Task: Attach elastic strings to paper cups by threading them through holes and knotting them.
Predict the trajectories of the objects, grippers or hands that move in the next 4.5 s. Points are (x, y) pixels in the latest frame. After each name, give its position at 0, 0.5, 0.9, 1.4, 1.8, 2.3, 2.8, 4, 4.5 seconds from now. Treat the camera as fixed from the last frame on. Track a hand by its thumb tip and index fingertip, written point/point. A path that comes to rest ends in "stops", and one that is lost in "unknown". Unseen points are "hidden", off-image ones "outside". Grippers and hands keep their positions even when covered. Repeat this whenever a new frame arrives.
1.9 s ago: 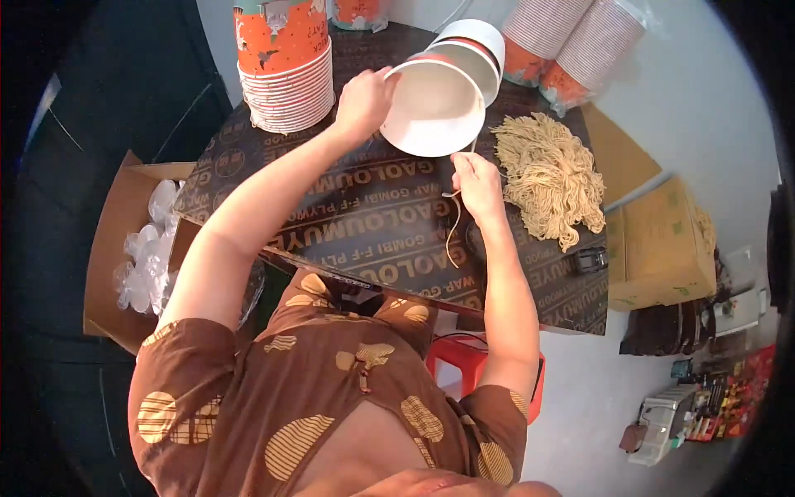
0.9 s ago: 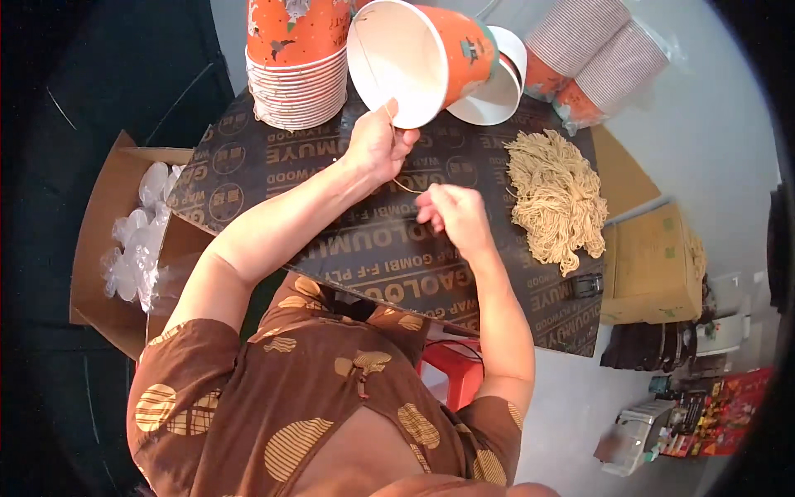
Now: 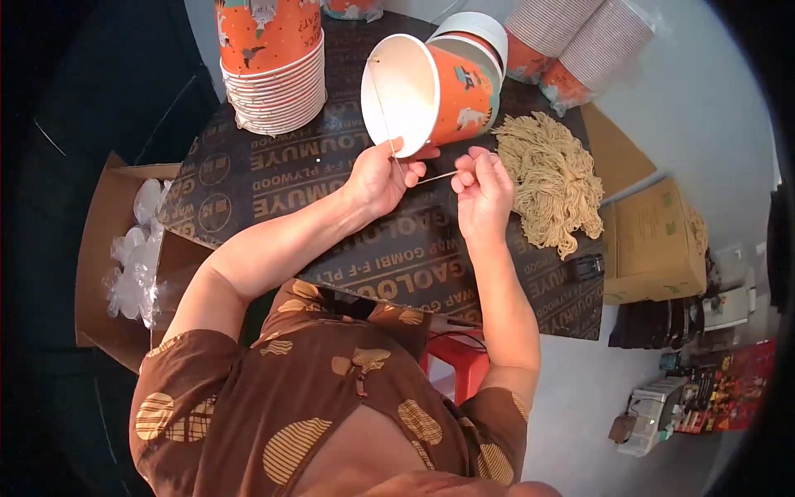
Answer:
orange printed paper cup: (427, 96) (424, 93) (429, 97) (433, 99) (434, 100) (437, 103) (437, 101) (442, 104) (443, 106)
beige elastic string: (405, 174) (405, 177) (404, 187) stops
left hand: (404, 134)/(424, 137) (399, 134)/(419, 136) (400, 142)/(424, 143) (406, 141)/(428, 145) (407, 142)/(428, 147) (408, 146)/(430, 155) stops
right hand: (486, 153)/(472, 149) (500, 154)/(483, 152) (449, 173)/(441, 179) (438, 175)/(433, 178) (442, 174)/(433, 176) (443, 172)/(438, 178) (440, 170)/(439, 169) (443, 170)/(439, 181) (449, 167)/(443, 177)

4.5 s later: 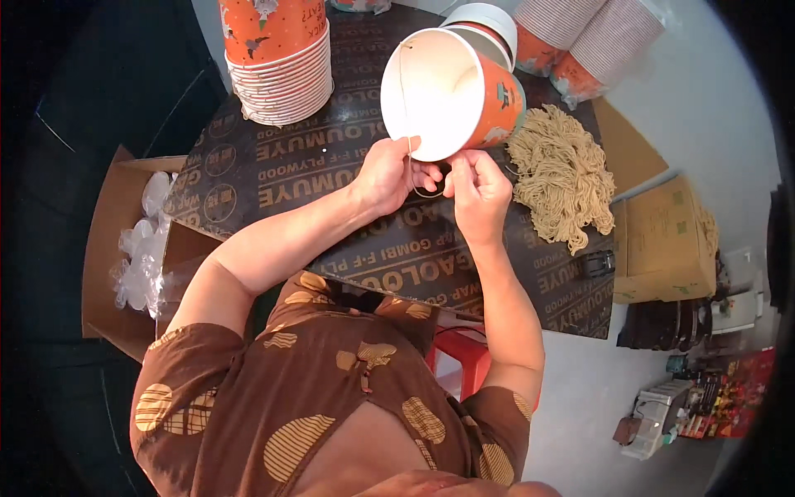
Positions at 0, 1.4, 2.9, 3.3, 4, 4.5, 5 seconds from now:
orange printed paper cup: (451, 96) (419, 109) (403, 114) (407, 112) (409, 112) (415, 113) (416, 113)
beige elastic string: (412, 181) (430, 150) (424, 182) (434, 169) (438, 168) (422, 192) (411, 196)
left hand: (418, 138)/(438, 148) (425, 157)/(444, 159) (426, 163)/(423, 172) (434, 157)/(440, 162) (439, 161)/(438, 166) (443, 161)/(436, 166) (442, 162)/(440, 155)
right hand: (457, 156)/(450, 167) (449, 162)/(444, 178) (442, 168)/(435, 179) (437, 171)/(433, 178) (428, 178)/(426, 177) (415, 213)/(443, 200) (448, 180)/(450, 183)

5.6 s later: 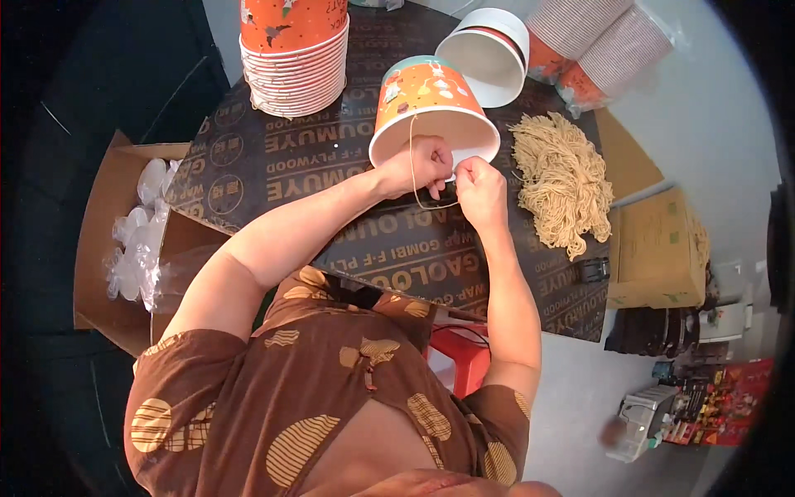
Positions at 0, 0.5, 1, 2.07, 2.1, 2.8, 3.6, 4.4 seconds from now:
beige elastic string: (419, 199) (434, 196) (432, 192) (426, 186) (426, 186) (416, 183) (413, 187) (408, 184)
right hand: (460, 168)/(459, 171) (467, 190)/(467, 195) (458, 168)/(460, 175) (461, 175)/(459, 180) (461, 176)/(458, 180) (459, 164)/(460, 162) (456, 168)/(452, 156) (447, 172)/(453, 167)

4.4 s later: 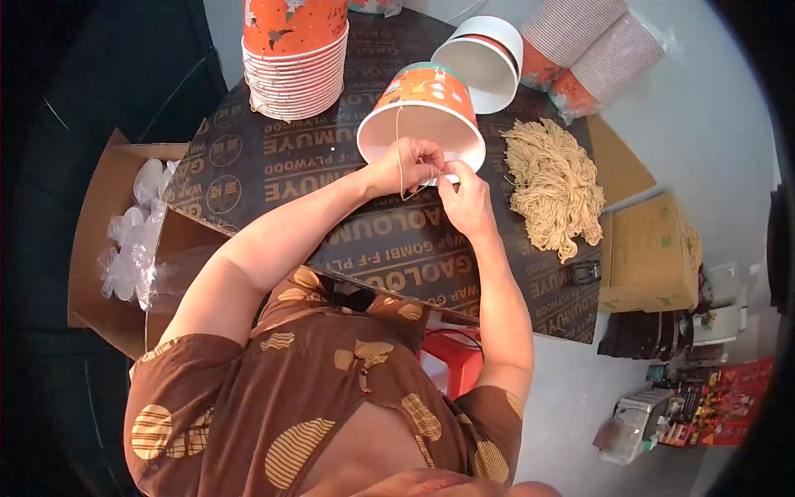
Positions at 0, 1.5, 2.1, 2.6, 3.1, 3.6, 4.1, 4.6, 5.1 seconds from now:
right hand: (440, 176)/(447, 171) (443, 176)/(447, 175) (444, 188)/(447, 190) (442, 187)/(446, 188) (446, 184)/(449, 185) (443, 172)/(448, 153) (458, 176)/(457, 170) (444, 175)/(441, 156) (451, 177)/(451, 165)

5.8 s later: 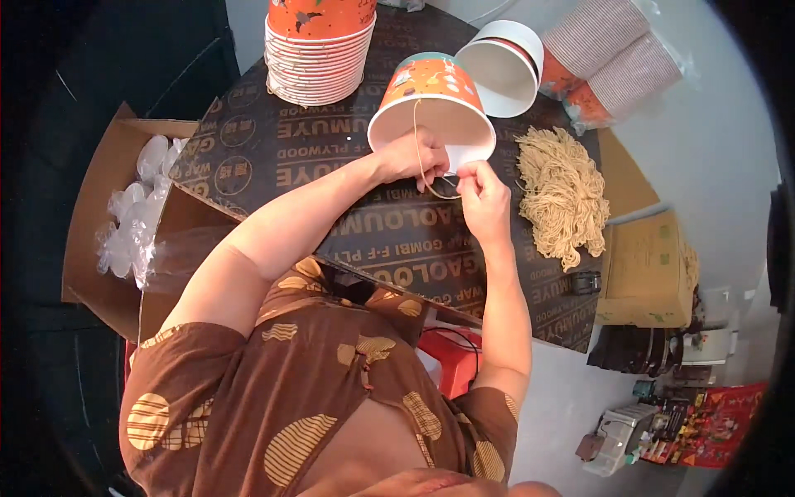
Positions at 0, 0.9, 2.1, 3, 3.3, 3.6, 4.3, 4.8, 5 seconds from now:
beige elastic string: (426, 181) (432, 174) (441, 172) stops

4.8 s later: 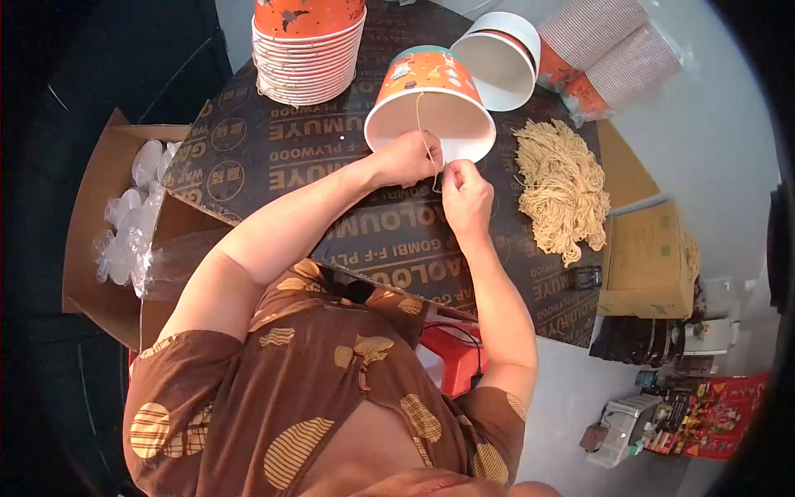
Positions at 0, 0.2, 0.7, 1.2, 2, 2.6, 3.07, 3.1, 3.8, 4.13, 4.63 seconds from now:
orange printed paper cup: (429, 102) (429, 102) (428, 101) (429, 103) (433, 102) (426, 102) (431, 102) (429, 101) (475, 93) (422, 147) (190, 51)
left hand: (435, 166)/(434, 170) (436, 166)/(433, 170) (436, 168)/(432, 170) (438, 164)/(430, 171) (434, 170)/(430, 172) (427, 160)/(425, 166) (425, 153)/(423, 161) (424, 152)/(422, 159) (386, 176)/(393, 177) (414, 208)/(330, 34) (191, 56)/(93, 39)
right hand: (447, 169)/(451, 169) (447, 168)/(451, 168) (446, 168)/(451, 166) (443, 171)/(447, 170) (447, 164)/(444, 167) (447, 173)/(447, 176) (443, 176)/(446, 180) (447, 173)/(452, 182) (505, 149)/(491, 148) (455, 168)/(483, 141) (469, 168)/(482, 138)

